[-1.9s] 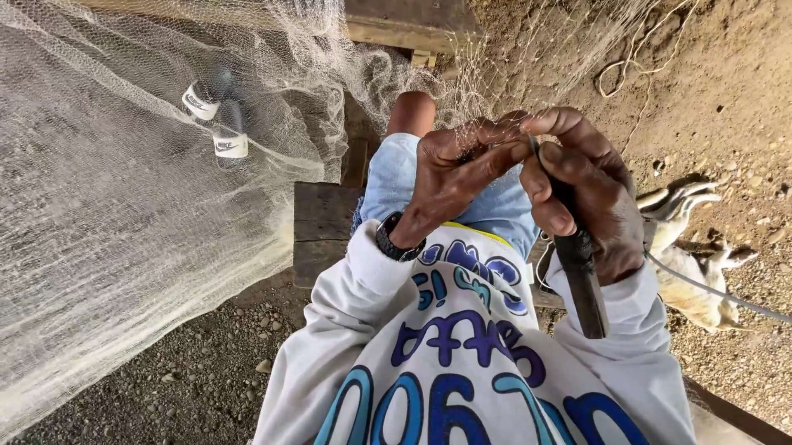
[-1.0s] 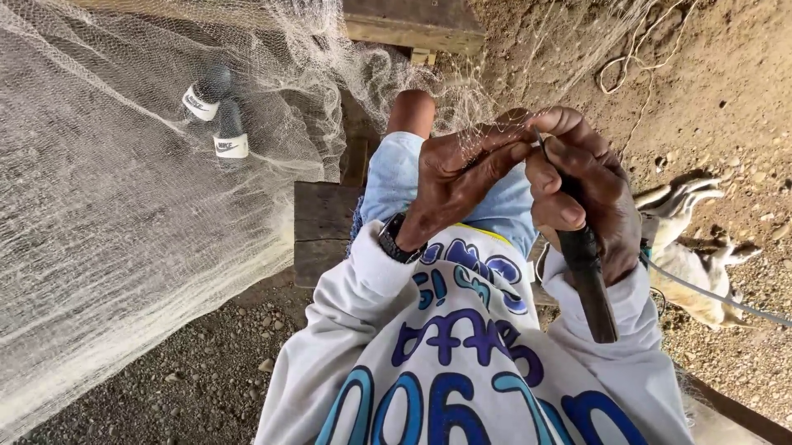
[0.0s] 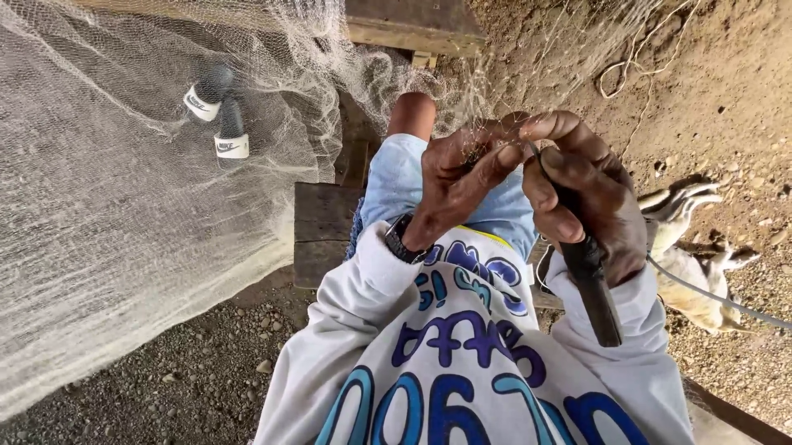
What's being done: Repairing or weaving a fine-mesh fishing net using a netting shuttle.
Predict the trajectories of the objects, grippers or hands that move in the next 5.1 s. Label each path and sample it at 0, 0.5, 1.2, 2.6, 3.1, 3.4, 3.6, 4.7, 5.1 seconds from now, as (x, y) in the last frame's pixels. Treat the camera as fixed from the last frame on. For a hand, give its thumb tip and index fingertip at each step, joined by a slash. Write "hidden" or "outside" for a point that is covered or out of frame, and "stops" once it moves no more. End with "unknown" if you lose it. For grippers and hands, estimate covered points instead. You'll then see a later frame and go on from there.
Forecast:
black-handled knife: (582, 253) (584, 249) (620, 217) (586, 246) (600, 229) (602, 245) (576, 253) (583, 250) (583, 231)
piece of white fine-mesh fishing net: (483, 130) (483, 127) (489, 134) (485, 131) (488, 128) (482, 131) (487, 129) (493, 125) (499, 134)
left hand: (512, 162)/(519, 136) (509, 154)/(506, 134) (403, 252)/(469, 150) (493, 170)/(478, 135) (504, 157)/(505, 140) (500, 150)/(449, 142) (464, 201)/(464, 135) (512, 150)/(500, 138) (425, 236)/(486, 153)
right hand: (551, 163)/(535, 132) (551, 158)/(536, 134) (621, 122)/(606, 100) (550, 156)/(534, 129) (574, 129)/(561, 112) (577, 157)/(560, 127) (544, 163)/(524, 132) (549, 159)/(533, 131) (574, 142)/(581, 143)

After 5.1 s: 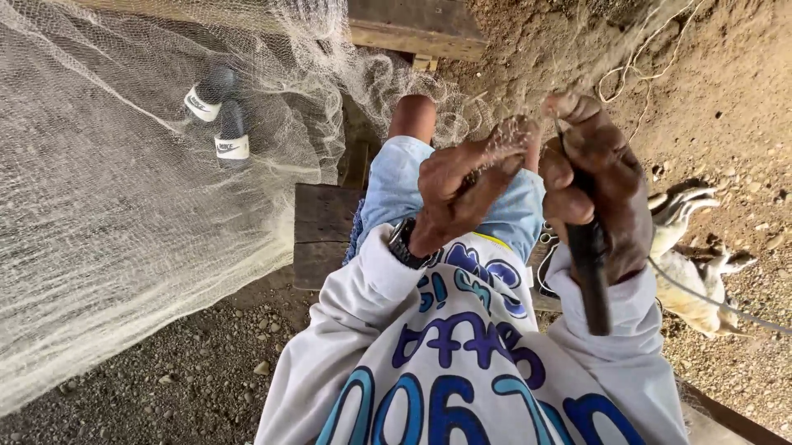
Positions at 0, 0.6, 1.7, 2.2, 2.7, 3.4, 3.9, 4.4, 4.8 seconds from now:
black-handled knife: (584, 235) (553, 198) (526, 196) (521, 203) (518, 205) (550, 300) (551, 265) (560, 229) (559, 227)
piece of white fine-mesh fishing net: (501, 138) (511, 135) (525, 116) (510, 123) (506, 123) (497, 135) stops
left hand: (427, 239)/(488, 157) (522, 169)/(531, 149) (534, 106)/(547, 93) (510, 95)/(531, 89) (536, 117)/(544, 111) (520, 113)/(525, 101) (525, 123)/(529, 112) (522, 126)/(531, 118) (525, 126)/(533, 118)
right hand: (576, 146)/(582, 148) (549, 146)/(559, 137) (544, 133)/(545, 141) (535, 143)/(537, 154) (522, 146)/(526, 153) (561, 241)/(529, 252) (568, 212)/(546, 196) (558, 141)/(538, 106) (557, 139)/(540, 109)

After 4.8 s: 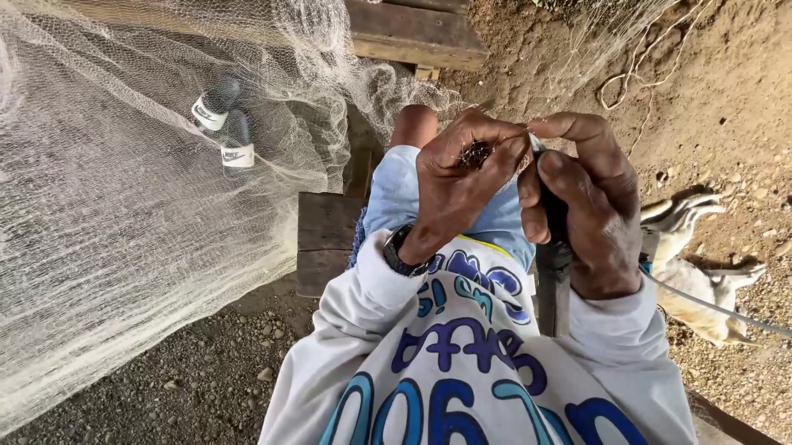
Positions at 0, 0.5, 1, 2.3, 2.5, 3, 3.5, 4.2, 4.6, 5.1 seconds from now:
black-handled knife: (553, 241) (553, 242) (558, 242) (565, 244) (566, 245) (586, 215) (555, 219) (545, 237) (558, 241) (640, 254)
piece of white fine-mesh fishing net: (495, 155) (494, 153) (495, 154) (493, 157) (493, 157) (483, 172) (479, 180) (495, 212) (511, 219) (509, 240)
left hand: (520, 143)/(527, 136) (515, 142)/(524, 134) (524, 144)/(528, 135) (514, 151)/(524, 134) (518, 150)/(523, 144) (491, 132)/(511, 125) (485, 123)/(510, 122) (533, 179)/(555, 157) (556, 216)/(562, 163) (503, 230)/(505, 217)
right hand: (551, 156)/(535, 126) (551, 157)/(536, 128) (552, 155)/(536, 128) (544, 159)/(533, 136) (552, 156)/(538, 132) (592, 143)/(580, 118) (563, 154)/(558, 146) (534, 174)/(544, 173) (557, 182)/(557, 179) (686, 185)/(679, 185)

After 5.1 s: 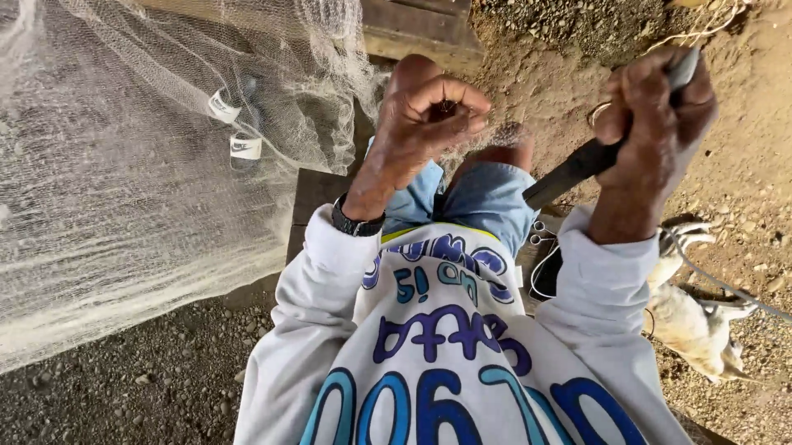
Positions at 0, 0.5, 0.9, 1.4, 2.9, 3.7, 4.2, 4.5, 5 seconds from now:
black-handled knife: (606, 146) (623, 99) (596, 75) (608, 27) outside outside stops
piece of white fine-mesh fishing net: (489, 136) (467, 136) (448, 121) (450, 72) outside outside outside outside outside
left hand: (482, 119)/(485, 111) (448, 94)/(444, 97) (402, 62)/(393, 60) outside outside outside outside outside outside
right hand: (642, 67)/(637, 72) outside/(672, 7) outside outside outside outside outside outside outside

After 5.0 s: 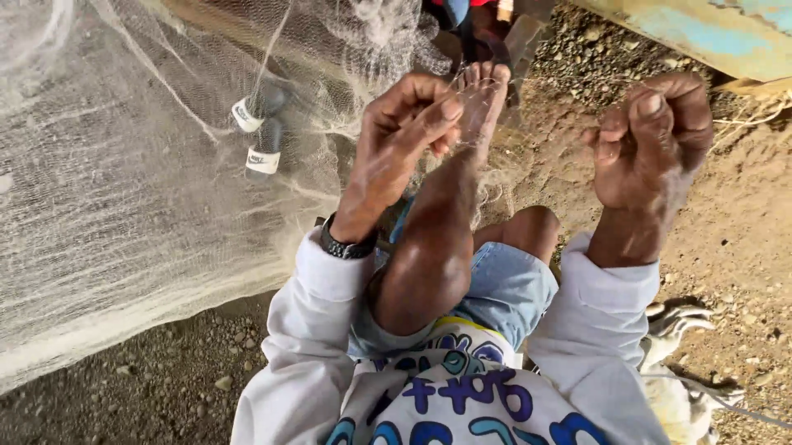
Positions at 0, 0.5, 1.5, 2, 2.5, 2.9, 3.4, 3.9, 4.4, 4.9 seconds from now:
piece of white fine-mesh fishing net: (501, 111) (533, 195) (472, 288) (447, 257) (465, 263) (458, 267) (456, 259) (460, 263) stops
left hand: (448, 113)/(452, 115) (440, 195)/(435, 186) (424, 302)/(434, 285) (351, 278)/(335, 222) (462, 250)/(477, 201) (450, 244)/(463, 231) (444, 241)/(447, 243) (450, 246)/(447, 248) (451, 237)/(444, 240) (459, 245)/(467, 237)
right hand: (642, 100)/(642, 97) (726, 185)/(719, 188) (547, 259)/(544, 243) (494, 231)/(493, 218) (492, 221)/(494, 223) (488, 206)/(489, 214) (530, 205)/(515, 197) (500, 225)/(491, 207) (503, 231)/(498, 216) (552, 295)/(513, 209)

